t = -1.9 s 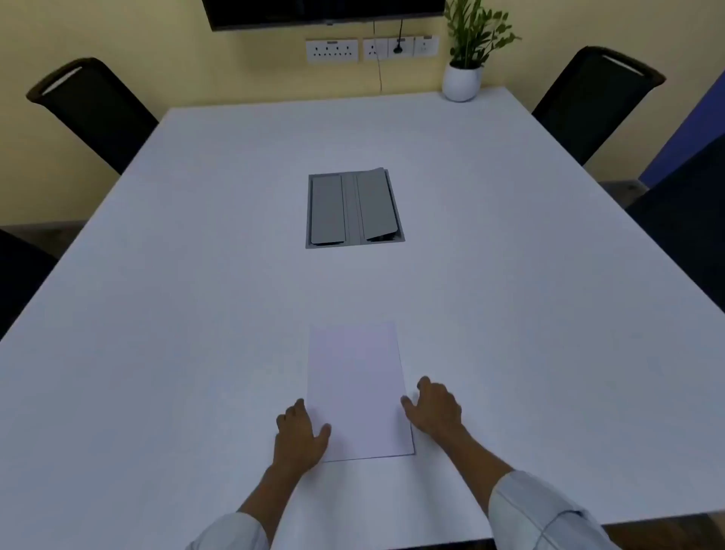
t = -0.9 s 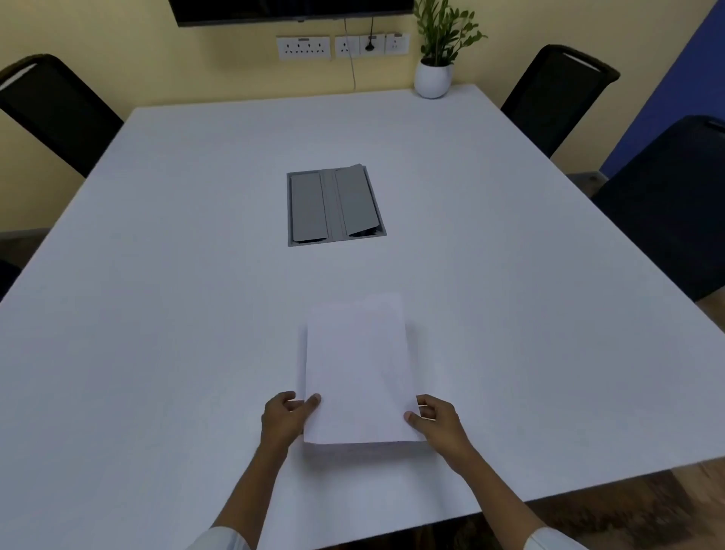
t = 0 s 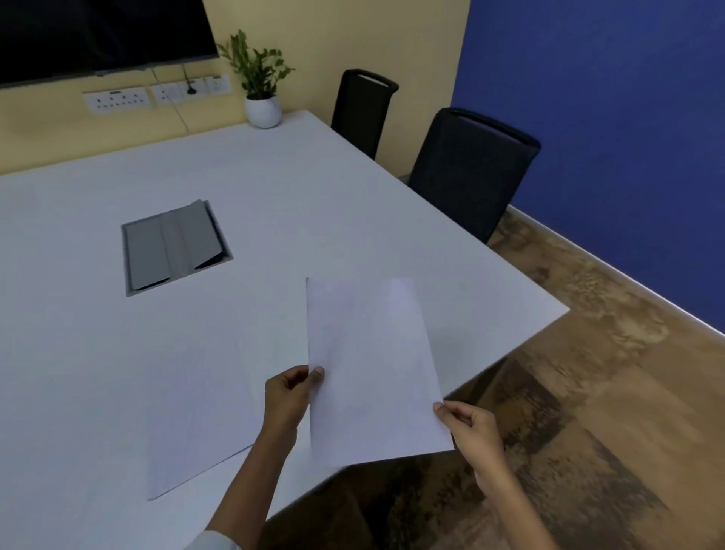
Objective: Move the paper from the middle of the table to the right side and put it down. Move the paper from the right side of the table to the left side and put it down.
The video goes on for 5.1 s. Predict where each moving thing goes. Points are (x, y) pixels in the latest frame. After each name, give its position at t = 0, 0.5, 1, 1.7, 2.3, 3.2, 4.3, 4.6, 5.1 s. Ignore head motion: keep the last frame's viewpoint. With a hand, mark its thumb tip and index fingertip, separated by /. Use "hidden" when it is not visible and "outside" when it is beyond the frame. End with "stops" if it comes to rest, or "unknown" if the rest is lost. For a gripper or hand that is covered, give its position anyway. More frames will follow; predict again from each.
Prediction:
white paper sheet: (372, 369) (514, 318) (561, 220) (547, 132) (463, 101) (337, 77) (308, 149) stops
left hand: (321, 371)/(324, 371) (467, 319)/(474, 320) (527, 228)/(529, 228) (536, 140)/(536, 140) (458, 96)/(458, 97) (344, 78)/(346, 80) (318, 152)/(320, 152) (316, 147)/(322, 151) (333, 114)/(330, 124)
right hand: (434, 408)/(431, 408) (577, 351)/(578, 352) (621, 235)/(616, 239) (586, 131)/(585, 127) (484, 100)/(488, 97) (351, 69)/(354, 72) (317, 135)/(314, 136) (316, 132)/(316, 133) (328, 108)/(321, 110)

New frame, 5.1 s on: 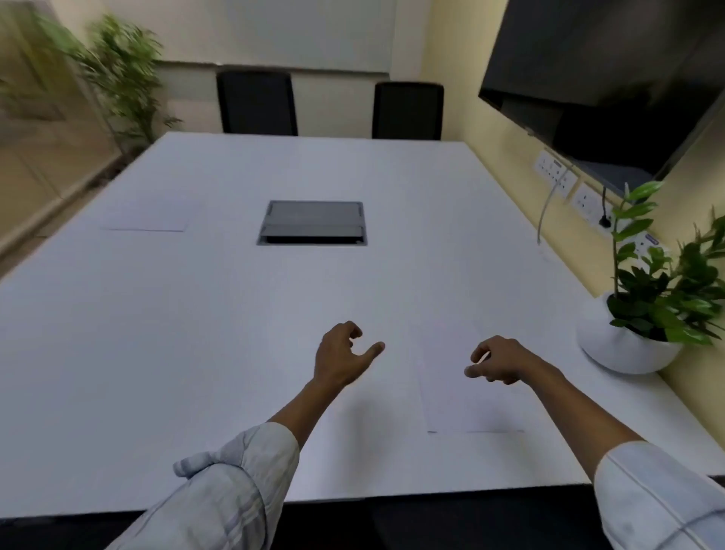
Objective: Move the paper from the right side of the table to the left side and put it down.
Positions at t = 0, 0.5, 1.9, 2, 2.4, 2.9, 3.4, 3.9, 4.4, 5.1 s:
white paper sheet: (152, 214) (152, 214) (152, 214) (152, 214) (152, 214) (152, 214) (152, 214) (153, 215) (118, 205) outside
left hand: (383, 346)/(361, 339) (87, 451)/(62, 354) outside outside outside (44, 204)/(46, 208) (110, 210)/(132, 207) (118, 205)/(134, 208) (130, 184)/(128, 183) outside
right hand: (467, 375)/(476, 367) (179, 415)/(198, 388) outside outside outside (55, 225)/(68, 230) (107, 216)/(117, 227) (115, 215)/(115, 221) (71, 208)/(69, 204) outside

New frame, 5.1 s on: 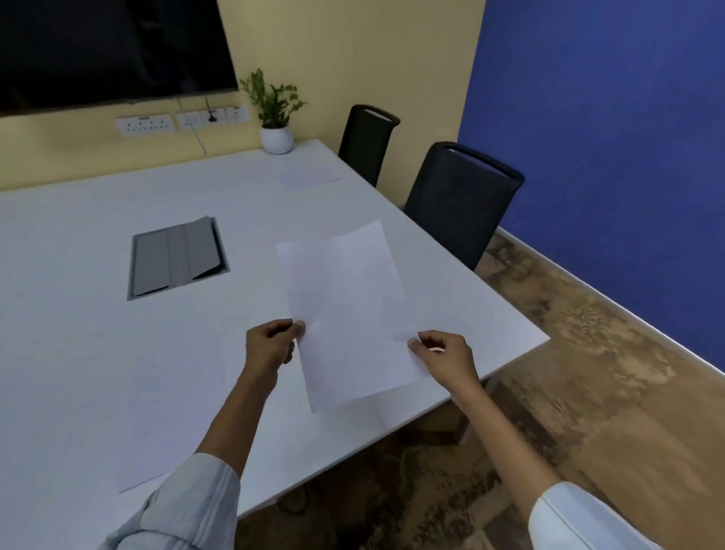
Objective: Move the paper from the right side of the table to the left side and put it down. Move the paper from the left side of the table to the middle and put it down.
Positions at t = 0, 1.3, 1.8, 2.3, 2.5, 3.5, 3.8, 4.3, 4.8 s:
white paper sheet: (347, 315) (491, 189) (419, 176) (387, 224) (385, 238) (379, 249) stops
left hand: (302, 325)/(301, 327) (484, 206)/(475, 209) (428, 184)/(424, 191) (400, 233)/(399, 238) (394, 246)/(393, 250) (393, 258)/(386, 269) (393, 261)/(385, 270) (394, 257)/(384, 267) (434, 246)/(426, 256)
right hand: (409, 339)/(413, 335) (544, 171)/(541, 174) (447, 155)/(445, 157) (397, 199)/(394, 203) (386, 212)/(385, 216) (387, 226)/(385, 226) (387, 227)/(384, 227) (386, 222)/(383, 220) (400, 206)/(392, 206)

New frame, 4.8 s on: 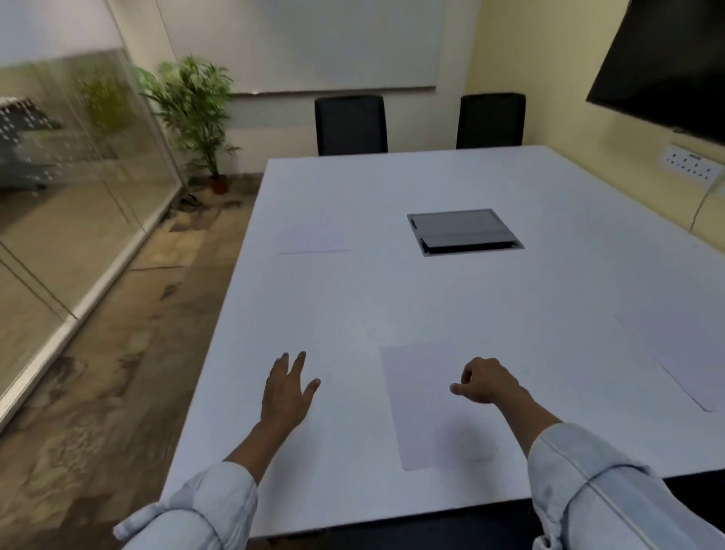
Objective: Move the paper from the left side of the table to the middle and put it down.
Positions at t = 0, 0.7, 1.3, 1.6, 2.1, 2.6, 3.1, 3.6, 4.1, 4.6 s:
white paper sheet: (314, 238) (314, 238) (314, 238) (314, 238) (314, 238) (313, 233) (311, 222) (294, 204) (285, 130) (315, 86)
left hand: (315, 378)/(298, 352) (122, 402)/(124, 370) (167, 266)/(176, 255) (211, 234)/(222, 227) (269, 227)/(285, 221) (272, 224)/(287, 229) (278, 212)/(295, 218) (290, 174)/(305, 177) (277, 108)/(287, 127) (316, 89)/(317, 88)
right hand: (452, 389)/(467, 387) (218, 382)/(243, 358) (218, 284)/(239, 282) (249, 256)/(264, 259) (286, 238)/(295, 249) (292, 233)/(291, 246) (284, 226)/(284, 232) (272, 196)/(273, 200) (256, 136)/(255, 134) (289, 97)/(288, 97)

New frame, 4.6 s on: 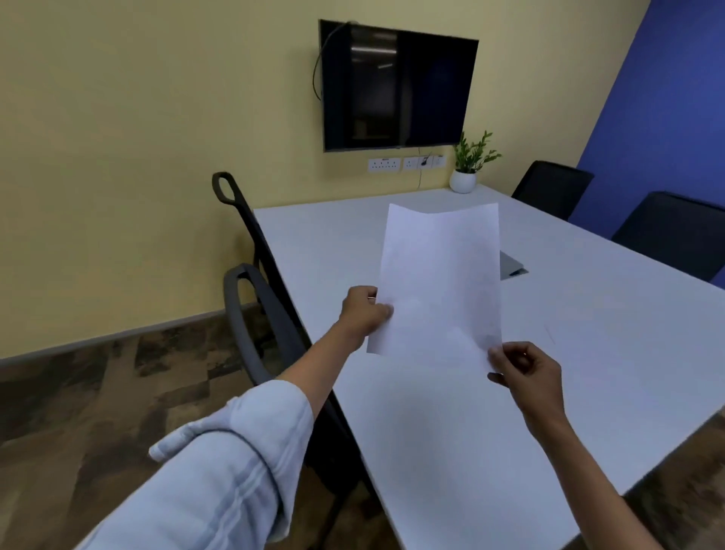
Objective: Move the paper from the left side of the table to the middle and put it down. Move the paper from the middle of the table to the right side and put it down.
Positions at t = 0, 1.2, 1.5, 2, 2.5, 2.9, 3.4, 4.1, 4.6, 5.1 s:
white paper sheet: (439, 284) (268, 172) (279, 174) (304, 194) (304, 223) stops
left hand: (388, 311)/(392, 305) (238, 173)/(238, 167) (254, 167)/(254, 160) (281, 185)/(286, 187) (287, 214)/(291, 215) (287, 217)/(289, 215) (291, 214)/(292, 213) (298, 208)/(305, 207) (293, 261)/(301, 265) (371, 357)/(384, 356)
right hand: (493, 352)/(496, 355) (277, 181)/(285, 183) (283, 180)/(288, 181) (302, 204)/(304, 201) (302, 227)/(306, 228) (301, 233)/(303, 232) (299, 235)/(304, 238) (304, 230)/(312, 233) (290, 246)/(297, 250) (352, 370)/(373, 378)

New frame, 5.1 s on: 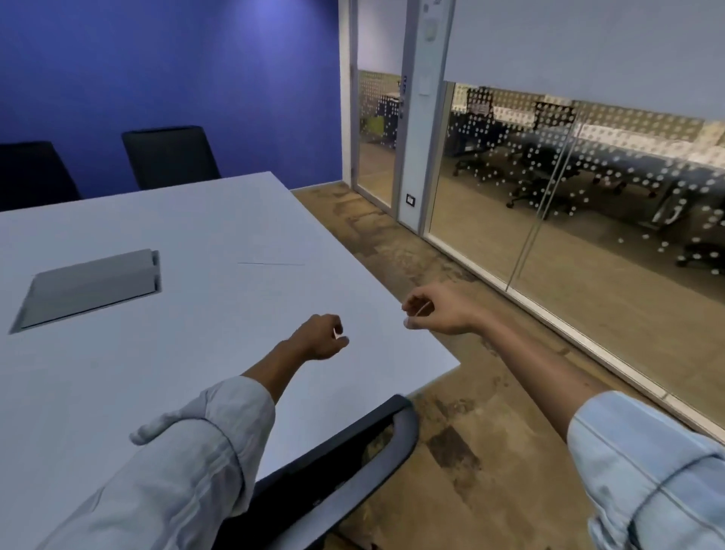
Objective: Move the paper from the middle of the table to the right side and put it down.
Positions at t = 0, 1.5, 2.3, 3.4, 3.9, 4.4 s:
white paper sheet: (270, 248) (270, 248) (332, 304) (291, 336) (250, 349) (235, 364)
left hand: (348, 340)/(338, 335) (385, 291)/(360, 298) (365, 281)/(357, 296) (337, 307)/(324, 309) (293, 341)/(276, 337) (209, 386)/(203, 376)
right hand: (404, 324)/(405, 312) (341, 255)/(327, 249) (403, 289)/(379, 290) (363, 279)/(357, 279) (351, 307)/(349, 301) (300, 339)/(300, 332)

